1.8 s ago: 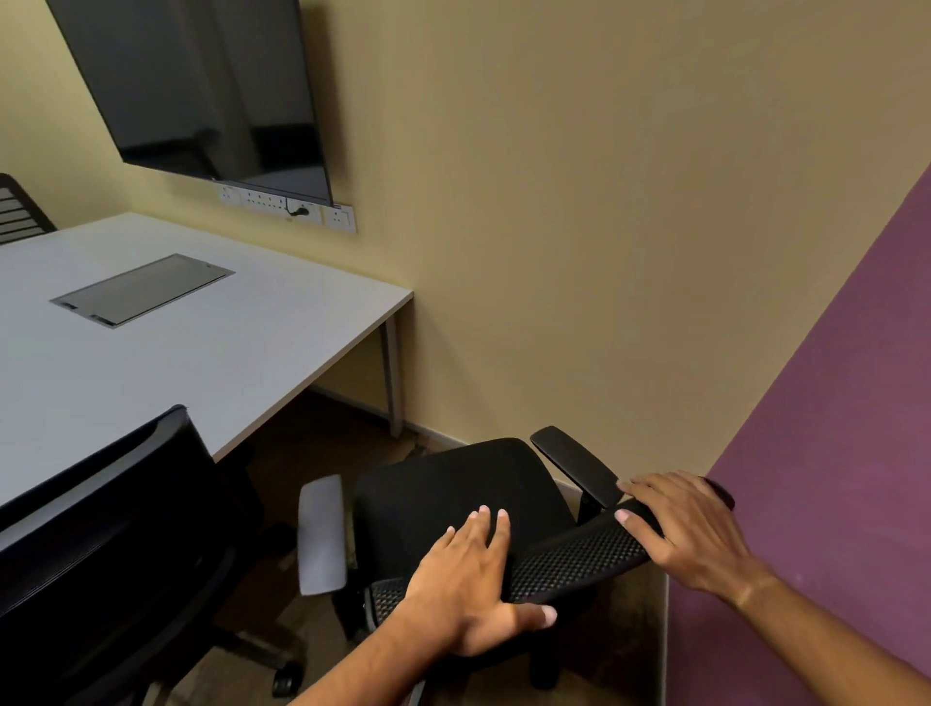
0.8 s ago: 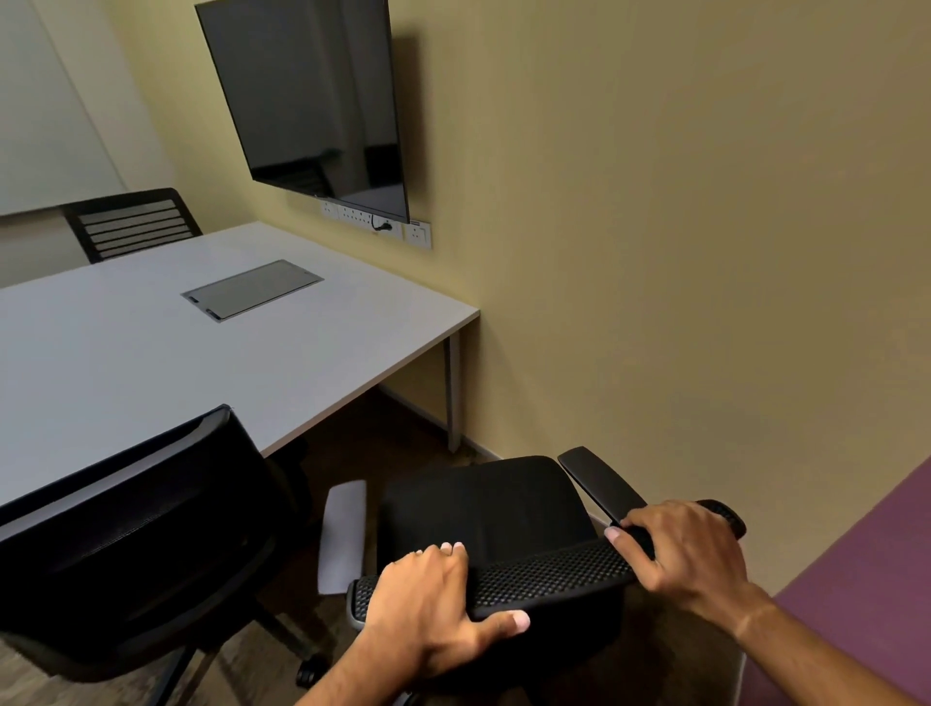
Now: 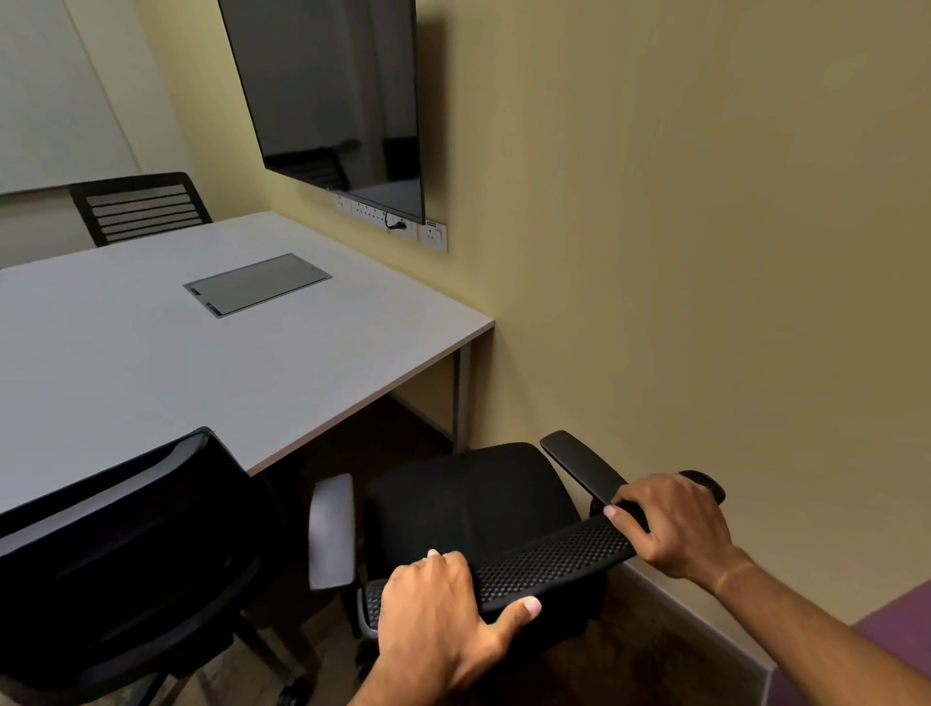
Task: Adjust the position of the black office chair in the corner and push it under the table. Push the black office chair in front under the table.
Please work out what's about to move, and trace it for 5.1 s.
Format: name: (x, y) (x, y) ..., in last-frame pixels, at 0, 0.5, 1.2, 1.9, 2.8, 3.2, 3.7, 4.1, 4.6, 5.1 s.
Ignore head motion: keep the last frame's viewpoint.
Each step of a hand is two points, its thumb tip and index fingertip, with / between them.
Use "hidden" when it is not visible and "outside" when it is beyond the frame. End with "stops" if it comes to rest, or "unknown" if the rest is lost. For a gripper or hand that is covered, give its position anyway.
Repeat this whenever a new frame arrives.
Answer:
black office chair with perforated backrest top: (502, 560) (490, 537) (457, 495) (434, 475) (427, 471) (433, 475) (454, 496) (473, 509) (497, 516) (497, 513)
left hand: (541, 610)/(457, 594) (527, 541)/(454, 535) (541, 443)/(478, 466) (495, 395)/(442, 424) (497, 391)/(442, 416) (512, 406)/(459, 434) (544, 433)/(488, 465) (572, 479)/(502, 511) (565, 535)/(471, 508) (310, 559)/(204, 488)
right hand: (610, 506)/(624, 512) (582, 458)/(591, 463) (563, 386)/(573, 393) (516, 349)/(526, 356) (520, 349)/(519, 346) (534, 361)/(543, 371) (563, 384)/(573, 392) (594, 418)/(603, 425) (592, 444)/(594, 432) (347, 490)/(362, 403)

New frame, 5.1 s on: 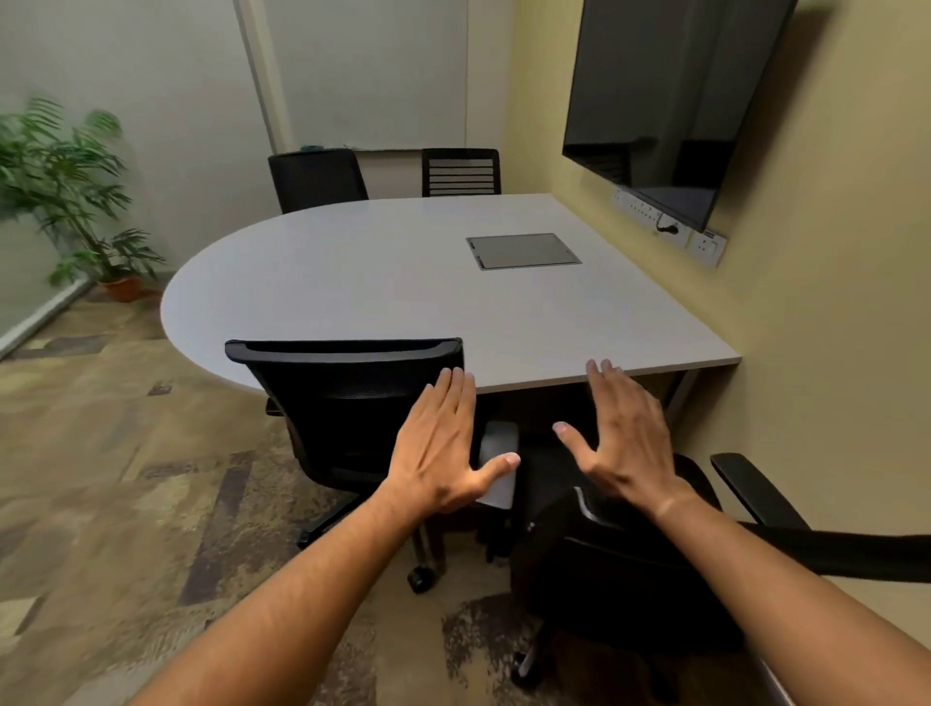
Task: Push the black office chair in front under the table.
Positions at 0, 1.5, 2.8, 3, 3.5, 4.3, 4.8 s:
black office chair with smooth grey top bar: (364, 422) (373, 439) (309, 518) (299, 517) (268, 491) (247, 463) (251, 473)
left hand: (517, 451)/(466, 369) (258, 368)/(267, 355) (138, 488)/(144, 467) (124, 488)/(141, 459) (94, 446)/(106, 429) (78, 403)/(106, 382) (88, 419)/(86, 407)
right hand: (559, 420)/(595, 361) (362, 349)/(393, 352) (277, 438)/(313, 430) (262, 437)/(301, 427) (211, 411)/(257, 406) (174, 384)/(216, 388) (189, 388)/(232, 389)

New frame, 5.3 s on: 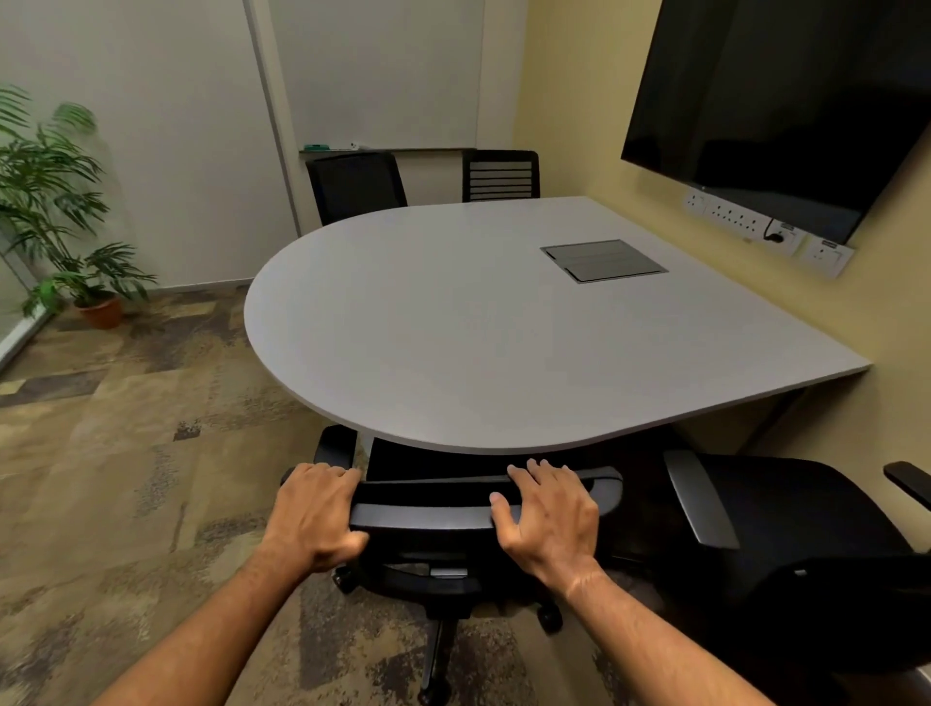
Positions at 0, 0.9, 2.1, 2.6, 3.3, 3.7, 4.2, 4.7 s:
black office chair with smooth grey top bar: (444, 546) (290, 571) (202, 535) (192, 469) (186, 424) (189, 427) (190, 439) (186, 480)
left hand: (360, 531)/(348, 504) (218, 541)/(223, 514) (157, 471)/(177, 402) (154, 401)/(181, 352) (164, 355)/(190, 313) (170, 360)/(194, 316) (163, 371)/(197, 337) (160, 419)/(193, 380)
right hand: (498, 498)/(518, 486) (325, 535)/(397, 487) (231, 498)/(317, 441) (208, 430)/(292, 390) (186, 385)/(264, 355) (214, 388)/(289, 358) (205, 397)/(268, 424) (216, 440)/(283, 459)

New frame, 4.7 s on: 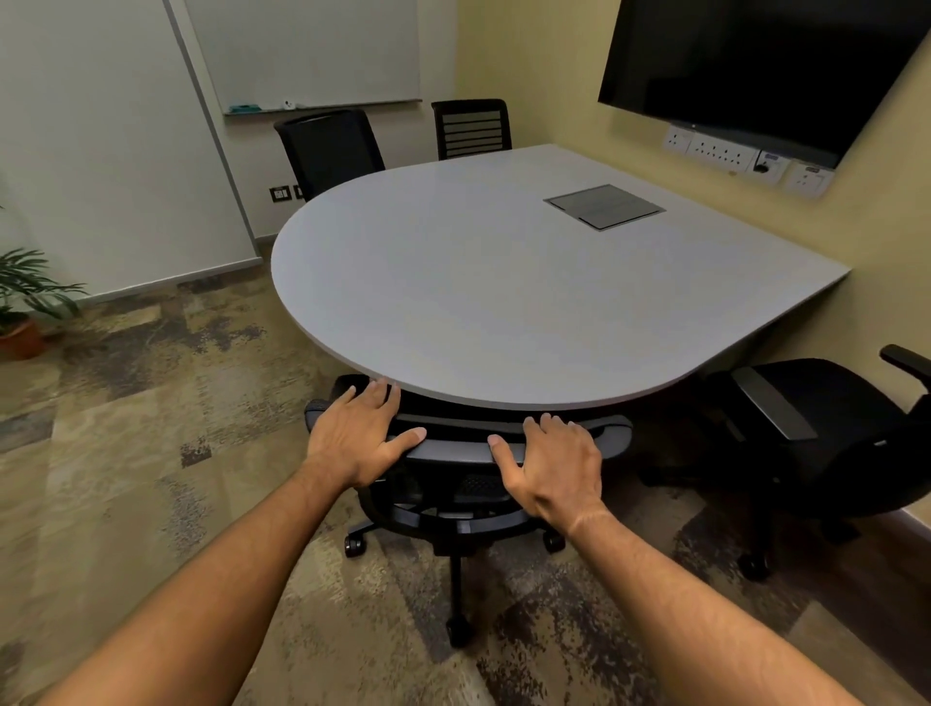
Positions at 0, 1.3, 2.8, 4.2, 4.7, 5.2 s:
black office chair with smooth grey top bar: (458, 483) (488, 524) (496, 501) (498, 460) (501, 459) (511, 458)
left hand: (421, 427)/(395, 382) (473, 503)/(443, 463) (497, 455)/(452, 401) (505, 377)/(456, 337) (503, 391)/(460, 343) (547, 390)/(499, 319)
right hand: (496, 435)/(534, 441) (558, 513)/(580, 464) (567, 458)/(587, 414) (563, 380)/(579, 348) (572, 388)/(593, 349) (599, 392)/(638, 334)

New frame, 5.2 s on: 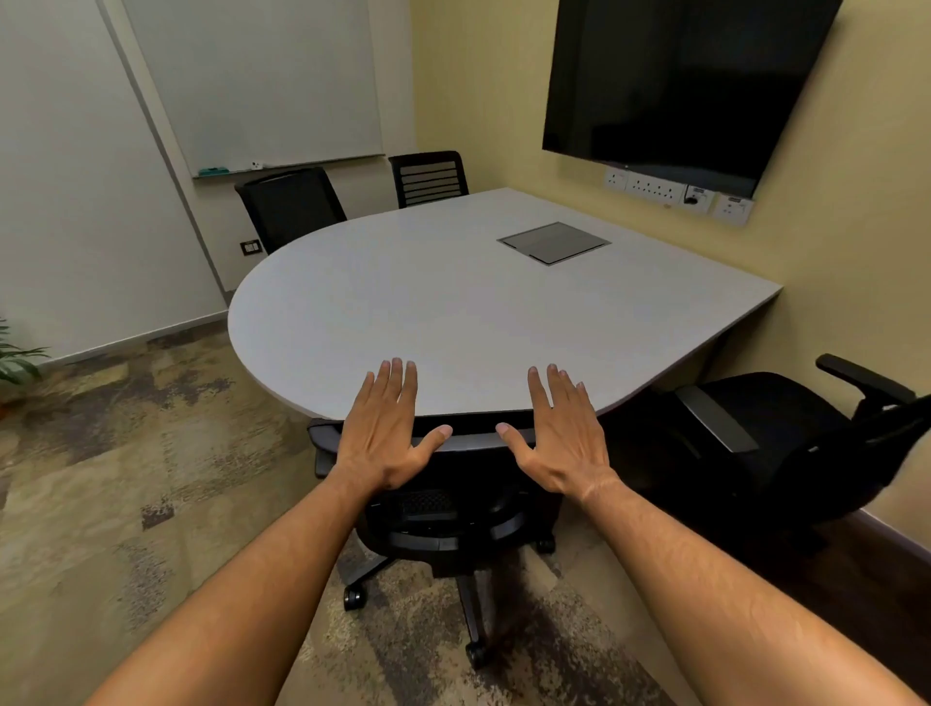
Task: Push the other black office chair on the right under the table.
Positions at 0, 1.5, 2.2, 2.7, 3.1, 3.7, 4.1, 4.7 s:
black office chair with perforated backrest top: (793, 451) (793, 451) (800, 451) (774, 445) (753, 434) (728, 424) (710, 420) (683, 408)
black office chair with smooth grey top bar: (458, 492) (568, 476) stops
left hand: (447, 423)/(406, 359) outside outside outside outside/(924, 339) outside/(882, 309) (920, 313)/(846, 305) (876, 294)/(824, 310)
right hand: (500, 422)/(537, 364) outside outside outside outside outside/(923, 296) (918, 304)/(893, 294) (880, 287)/(851, 283)

